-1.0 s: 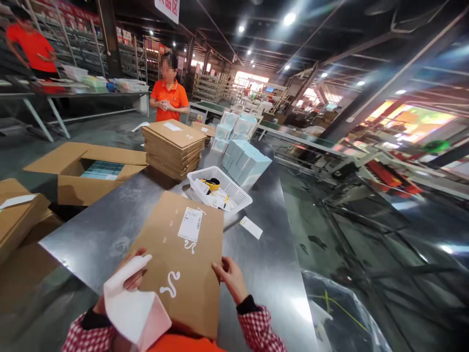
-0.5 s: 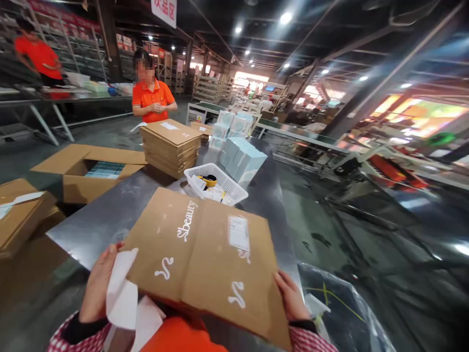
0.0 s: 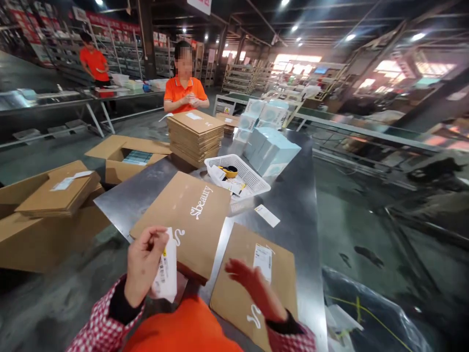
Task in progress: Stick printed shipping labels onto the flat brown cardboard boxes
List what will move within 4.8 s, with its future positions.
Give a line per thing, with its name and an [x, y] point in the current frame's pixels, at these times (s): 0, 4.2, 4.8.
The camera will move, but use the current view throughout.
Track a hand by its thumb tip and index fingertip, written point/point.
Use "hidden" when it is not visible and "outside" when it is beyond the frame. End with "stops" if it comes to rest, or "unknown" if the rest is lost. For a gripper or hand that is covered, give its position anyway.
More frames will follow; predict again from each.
strip of shipping labels: [166, 266] [283, 324] outside
left hand: [166, 234]/[164, 233] [282, 295]/[269, 288] [241, 338]/[231, 350]
right hand: [243, 263]/[219, 257] [288, 347]/[272, 342] [286, 323]/[279, 322]

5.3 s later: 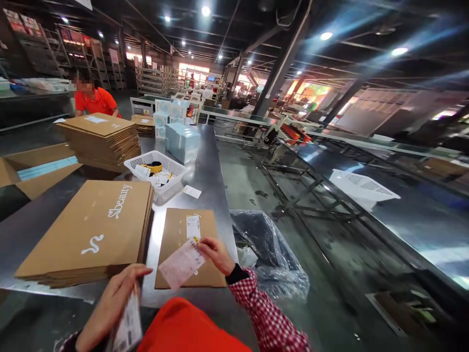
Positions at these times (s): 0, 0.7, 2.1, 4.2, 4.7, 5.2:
strip of shipping labels: [128, 323] [190, 282] [213, 227] outside [16, 315] [41, 304]
white shipping label: [182, 263] [197, 254] [211, 208] [208, 205] stops
left hand: [145, 267]/[152, 263] [199, 248]/[194, 255] [215, 216]/[215, 219] outside outside [54, 285]/[68, 274]
right hand: [196, 244]/[196, 250] [213, 259]/[210, 260] unknown

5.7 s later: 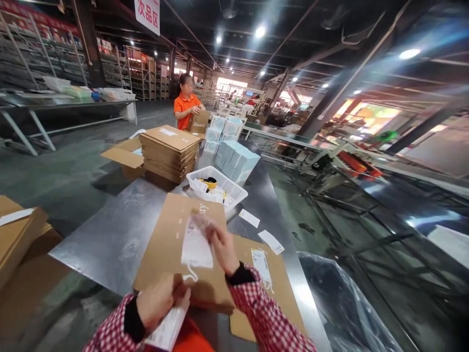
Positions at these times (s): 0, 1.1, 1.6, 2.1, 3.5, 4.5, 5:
strip of shipping labels: hidden [141, 297] [154, 328] outside [175, 300] [164, 302] [175, 317]
flat brown cardboard box: [185, 246] [184, 248] [262, 285] hidden [276, 297] stops
flat brown cardboard box: hidden hidden [186, 252] [197, 249] [182, 243] [182, 243] [202, 253]
white shipping label: [198, 242] [194, 222] [266, 254] hidden [266, 273] stops
white shipping label: hidden hidden hidden hidden [201, 254] [195, 225] [205, 229]
right hand: [207, 228]/[202, 234] [223, 237]/[229, 235] [294, 288]/[286, 284] unknown

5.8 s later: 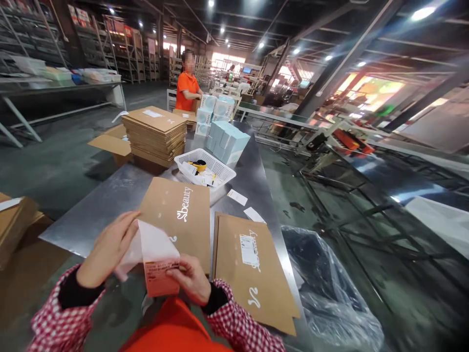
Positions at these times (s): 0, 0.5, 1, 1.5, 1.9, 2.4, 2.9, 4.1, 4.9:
strip of shipping labels: [152, 256] [150, 266] [156, 250] [153, 260] [150, 258] [159, 274] [170, 256] [151, 253] [153, 261]
flat brown cardboard box: [178, 220] [178, 220] [178, 220] [178, 220] [178, 220] [196, 235] [244, 260] stops
white shipping label: hidden hidden [179, 237] [185, 208] [185, 209] [203, 214] [242, 246] stops
left hand: [138, 228]/[142, 219] [153, 254]/[156, 246] [146, 243]/[152, 239] [148, 249]/[155, 251] [142, 248]/[149, 252] [150, 265]/[155, 263] [156, 251]/[166, 247] [151, 241]/[149, 250] [147, 251]/[153, 256]
right hand: [164, 274]/[156, 269] [158, 261]/[160, 249] [181, 215]/[178, 217] [179, 202]/[184, 188] [185, 197]/[190, 191] [235, 237]/[236, 234] unknown

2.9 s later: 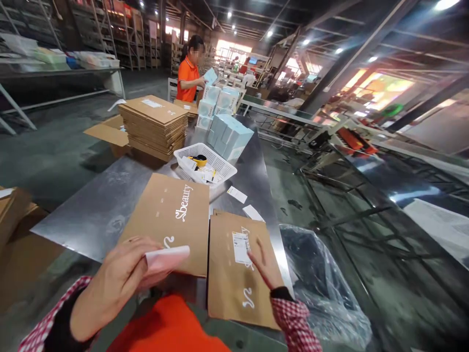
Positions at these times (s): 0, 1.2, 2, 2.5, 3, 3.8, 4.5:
strip of shipping labels: [165, 262] [146, 254] [149, 259] [145, 263] [153, 267] [153, 262] [158, 253]
flat brown cardboard box: [172, 221] [172, 221] [172, 221] [172, 223] [268, 269] [245, 259] [245, 259]
white shipping label: hidden hidden [177, 202] [183, 202] [269, 241] [241, 240] [241, 240]
left hand: [149, 257]/[161, 252] [146, 241]/[145, 251] [142, 249]/[149, 254] [131, 254]/[134, 258] [137, 263]/[148, 255] [147, 260]/[152, 249] [140, 249]/[145, 253]

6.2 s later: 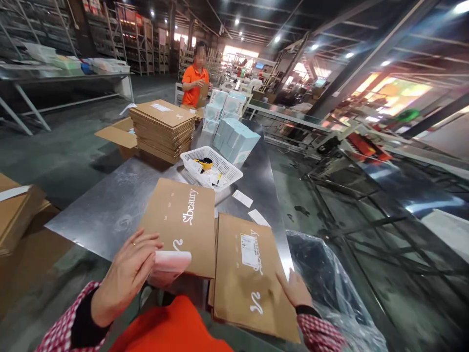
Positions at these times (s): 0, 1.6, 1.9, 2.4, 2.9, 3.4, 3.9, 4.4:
strip of shipping labels: [169, 267] [151, 263] [153, 262] [160, 268] [169, 269] [158, 266] [151, 260] [159, 265]
flat brown cardboard box: [251, 274] [249, 259] [249, 259] [249, 259] hidden hidden hidden hidden
flat brown cardboard box: [178, 225] [178, 225] [178, 225] [182, 229] [250, 275] [252, 268] stops
white shipping label: hidden [187, 208] [182, 205] [190, 207] [253, 253] [249, 251] stops
left hand: [153, 257]/[163, 249] [146, 250]/[153, 250] [145, 250]/[153, 251] [148, 256]/[151, 260] [151, 259]/[163, 252] [151, 264]/[152, 238] [150, 247]/[148, 236] [145, 252]/[149, 254]
right hand: [274, 271]/[274, 267] [183, 202]/[190, 190] [172, 204]/[178, 192] [213, 227]/[215, 229] [285, 268]/[286, 272] [164, 268]/[162, 266] [158, 250]/[159, 253] [187, 199]/[193, 195]

